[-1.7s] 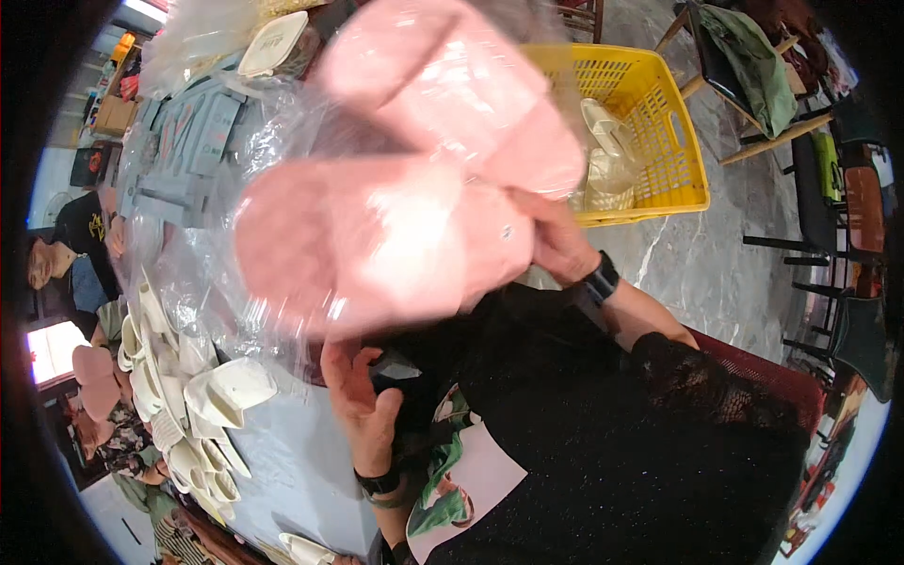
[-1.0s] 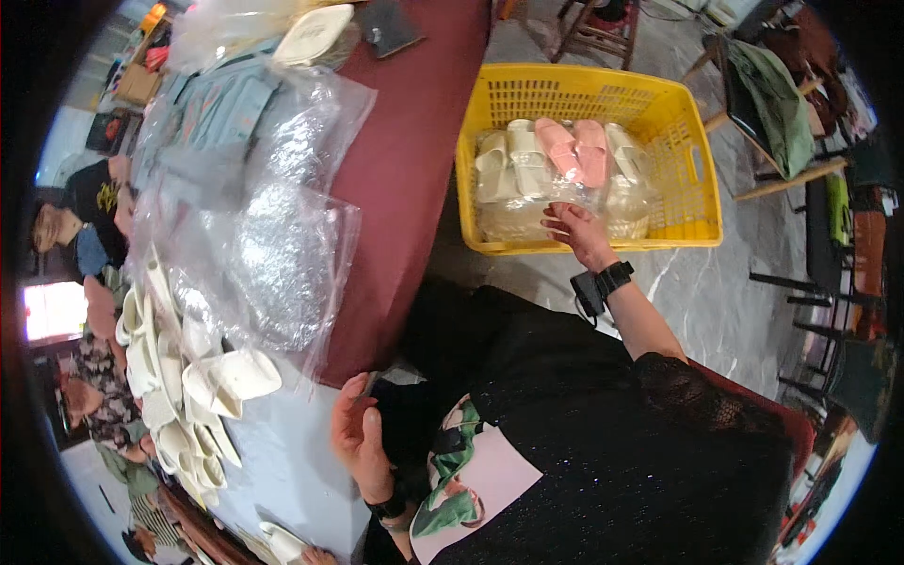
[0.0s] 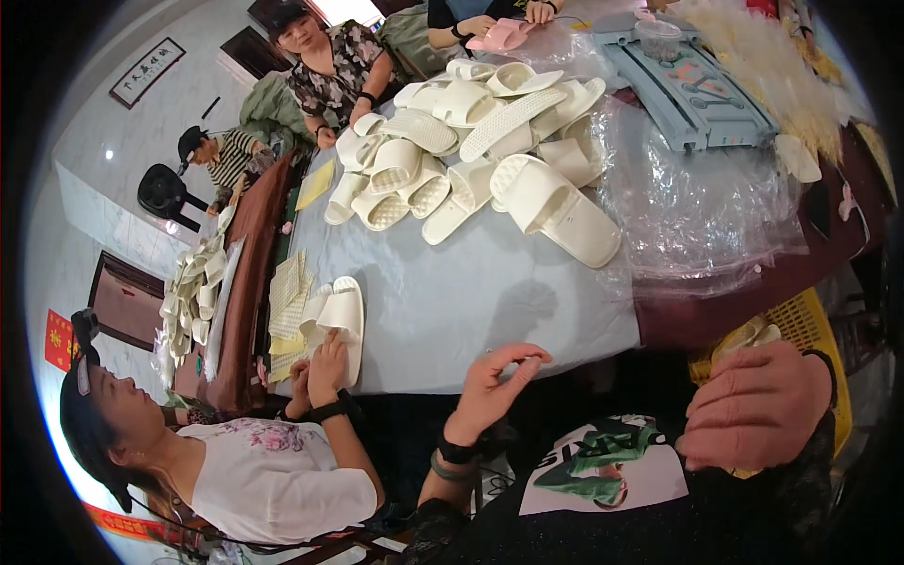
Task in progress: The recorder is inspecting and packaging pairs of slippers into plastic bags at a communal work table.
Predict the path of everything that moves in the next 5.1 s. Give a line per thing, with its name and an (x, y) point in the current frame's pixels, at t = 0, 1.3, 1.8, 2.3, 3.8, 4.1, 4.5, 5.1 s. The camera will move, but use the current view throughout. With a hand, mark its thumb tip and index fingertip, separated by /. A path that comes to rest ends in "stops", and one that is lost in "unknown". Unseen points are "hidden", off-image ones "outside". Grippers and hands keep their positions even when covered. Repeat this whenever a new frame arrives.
white slipper with size sticker: (510, 123) (510, 123) (510, 123) (510, 123) (510, 123) (510, 123) (517, 122) (496, 273)
left hand: (534, 363)/(542, 356) outside/(642, 564) unknown
right hand: (689, 461)/(688, 444) outside/(402, 549) outside outside (332, 235)/(315, 145) (522, 55)/(507, 55) (544, 103)/(541, 115) (550, 258)/(528, 248)

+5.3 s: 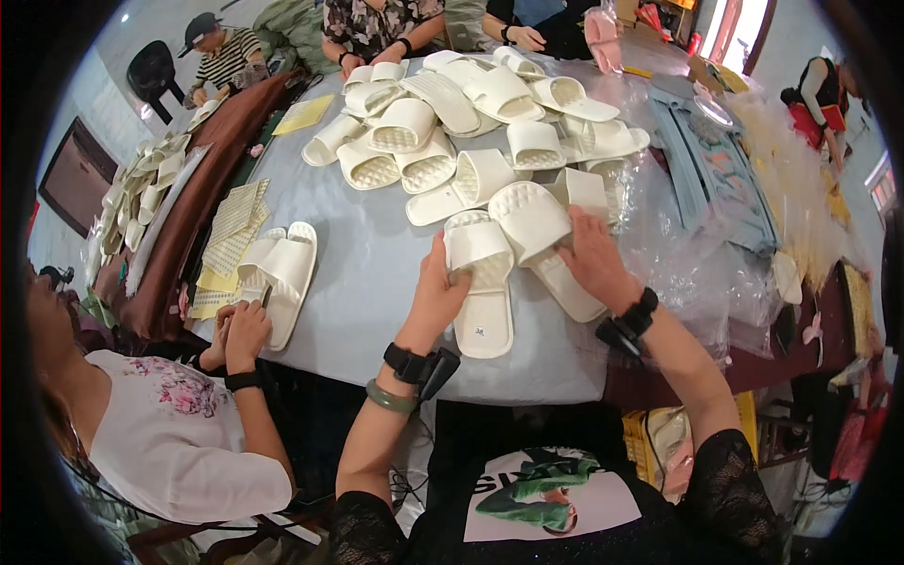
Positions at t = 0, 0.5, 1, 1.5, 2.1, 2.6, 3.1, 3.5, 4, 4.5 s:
white slipper with size sticker: (480, 282) (499, 314) (507, 314) (507, 314) (507, 314) (507, 314) (507, 314) (507, 314) (507, 314) (515, 314)
white slipper: (547, 247) (573, 304) (574, 298) (574, 298) (574, 298) (574, 298) (574, 298) (574, 298) (569, 286) (568, 278)
clear plastic bag: hidden (678, 302) (678, 302) (680, 286) (654, 290) (556, 281) (511, 290) (462, 279) (404, 265) (426, 276)
left hand: (467, 270)/(441, 229) (469, 313)/(464, 272) (498, 329)/(482, 282) (658, 345)/(671, 305) (569, 285)/(573, 295) (516, 323)/(499, 265) (499, 350)/(493, 304) (413, 309)/(419, 305) (350, 311)/(347, 299) (392, 312)/(389, 292)
right hand: (574, 239)/(575, 216) (589, 315)/(585, 285) (680, 299)/(680, 283) (649, 342)/(653, 338) (623, 347)/(626, 316) (554, 338)/(537, 316) (552, 335)/(532, 318) (552, 353)/(534, 347) (544, 332)/(560, 293) (540, 292)/(541, 284)

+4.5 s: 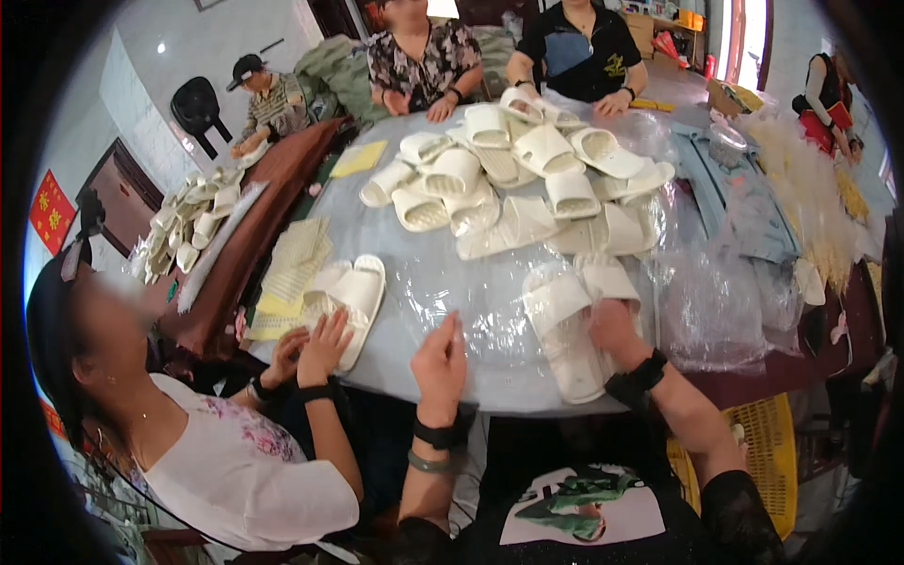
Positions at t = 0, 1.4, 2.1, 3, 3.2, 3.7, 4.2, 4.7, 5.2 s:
white slipper with size sticker: (565, 331) (600, 402) (577, 397) (558, 305) (558, 304) (553, 329) stops
white slipper: (610, 297) (628, 343) (604, 336) (613, 283) (613, 278) (601, 299) (604, 306) (606, 336) (606, 336)
clear plastic bag: (487, 297) (543, 265) (546, 288) (589, 301) (588, 310) (579, 329) (577, 330) (563, 346) (565, 349)
left hand: (456, 329)/(454, 311) (512, 337)/(511, 300) (574, 354)/(578, 323) (596, 409)/(622, 381) (612, 435)/(637, 409) (582, 431)/(611, 410) (572, 435)/(598, 415) (479, 396)/(487, 380) (475, 424)/(478, 378)
right hand: (586, 312)/(586, 306) (612, 371)/(586, 343) (591, 371)/(575, 340) (571, 334)/(571, 308) (556, 309)/(556, 286) (572, 321)/(578, 305) (580, 341)/(589, 309) (688, 428)/(690, 394) (598, 429)/(587, 424)

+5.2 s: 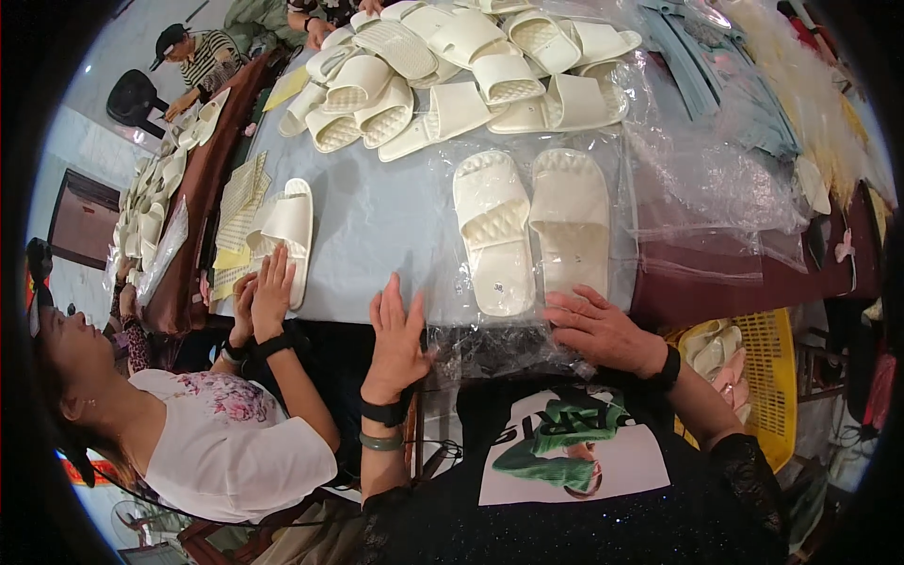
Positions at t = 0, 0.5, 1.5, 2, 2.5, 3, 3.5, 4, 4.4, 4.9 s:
white slipper with size sticker: (494, 233) (491, 254) (443, 301) (601, 216) (674, 280) (744, 389) (692, 372) hidden hidden hidden
white slipper: (571, 229) (562, 232) (511, 262) (684, 202) (738, 273) (779, 389) (667, 393) hidden hidden hidden
clear plastic bag: (525, 247) (520, 242) (465, 274) (647, 226) (715, 289) (767, 390) (711, 386) (711, 386) hidden hidden
white slipper with size sticker: (256, 232) (256, 232) (256, 232) (256, 232) (256, 232) (256, 232) (256, 232) (256, 232) (256, 232) (357, 172)
left hand: (437, 343)/(428, 292) (454, 310)/(459, 317) (460, 361)/(459, 324) (583, 318)/(599, 301) (688, 356)/(705, 346) (662, 385)/(685, 355) (646, 363)/(654, 339) (658, 364)/(665, 341) (471, 241)/(462, 222) (374, 198)/(357, 186)
right hand: (573, 340)/(559, 335) (595, 299)/(607, 290) (587, 363)/(602, 315) (775, 366)/(768, 320) (772, 384)/(769, 359) (770, 433)/(772, 426) (710, 442)/(709, 439) (779, 328)/(780, 323) (655, 357)/(654, 329) (668, 201)/(639, 139)

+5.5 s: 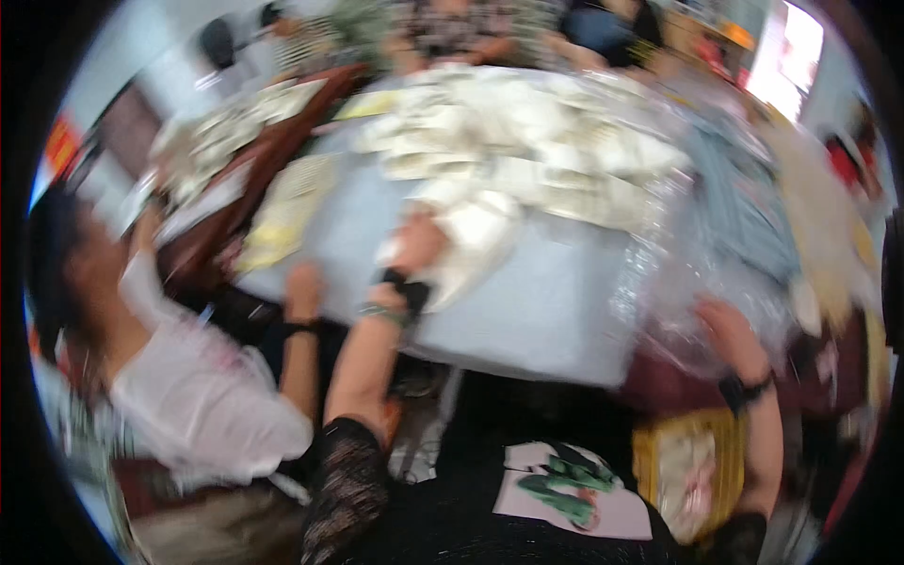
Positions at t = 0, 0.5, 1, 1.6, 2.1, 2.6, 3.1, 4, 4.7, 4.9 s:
white slipper with size sticker: (424, 212) (532, 247) (536, 252) (540, 259) (540, 259) (543, 259) (547, 265) (597, 324) (562, 355) (571, 316)
white slipper: (470, 243) (585, 277) (592, 278) (601, 279) (588, 292) (604, 273) (601, 271) (640, 283) (583, 289) (615, 273)
clear plastic bag: (692, 297) (634, 271) (540, 235) (456, 157) (460, 197) (470, 213) (421, 158) (504, 149) (489, 158) (459, 196)
left hand: (438, 238)/(431, 231) (565, 266)/(553, 243) (574, 339)/(573, 284) (453, 199)/(450, 180) (507, 260)/(499, 244) (502, 283)/(517, 263) (416, 241)/(420, 247) (471, 211)/(506, 174) (463, 240)/(515, 203) (468, 260)/(515, 220)
right hand: (705, 327)/(699, 310) (782, 270)/(763, 256) (642, 306)/(635, 281) (536, 323)/(539, 314) (559, 323)/(577, 303) (553, 259)/(576, 252) (567, 247)/(581, 254) (630, 318)/(621, 307) (585, 328)/(566, 301) (600, 293)/(590, 273)

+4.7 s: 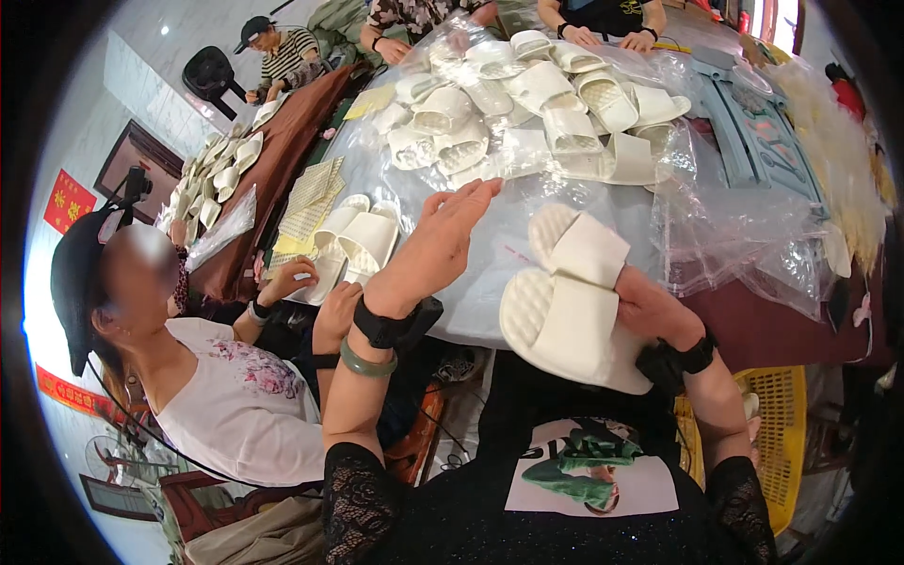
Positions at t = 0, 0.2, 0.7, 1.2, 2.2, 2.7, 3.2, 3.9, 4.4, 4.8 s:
white slipper with size sticker: (572, 332) (578, 289) (549, 311) (547, 342) (564, 253) (574, 228) (559, 241) (537, 230) (587, 220) (764, 279)
white slipper: (586, 257) (618, 235) (597, 261) (606, 291) (619, 222) (633, 203) (616, 201) (595, 186) (646, 189) (807, 296)
clear plastic bag: (459, 141) (437, 186) (481, 191) (510, 215) (583, 201) (592, 175) (582, 161) (572, 239) (619, 227) (767, 299)
left hand: (451, 230)/(496, 182) (461, 249)/(500, 199) (513, 213)/(515, 189) (576, 268)/(594, 236) (553, 247)/(539, 202) (538, 275)/(546, 236) (561, 241)/(580, 224) (572, 359)/(585, 363) (575, 422)/(585, 428) (593, 412)/(602, 413)
right hand: (595, 299)/(570, 273) (606, 258)/(592, 238) (579, 293)/(568, 252) (568, 326)/(555, 294) (593, 238)/(592, 220) (599, 222)/(602, 217) (583, 225)/(585, 225) (572, 224)/(575, 209) (628, 235)/(605, 226) (759, 410)/(773, 398)

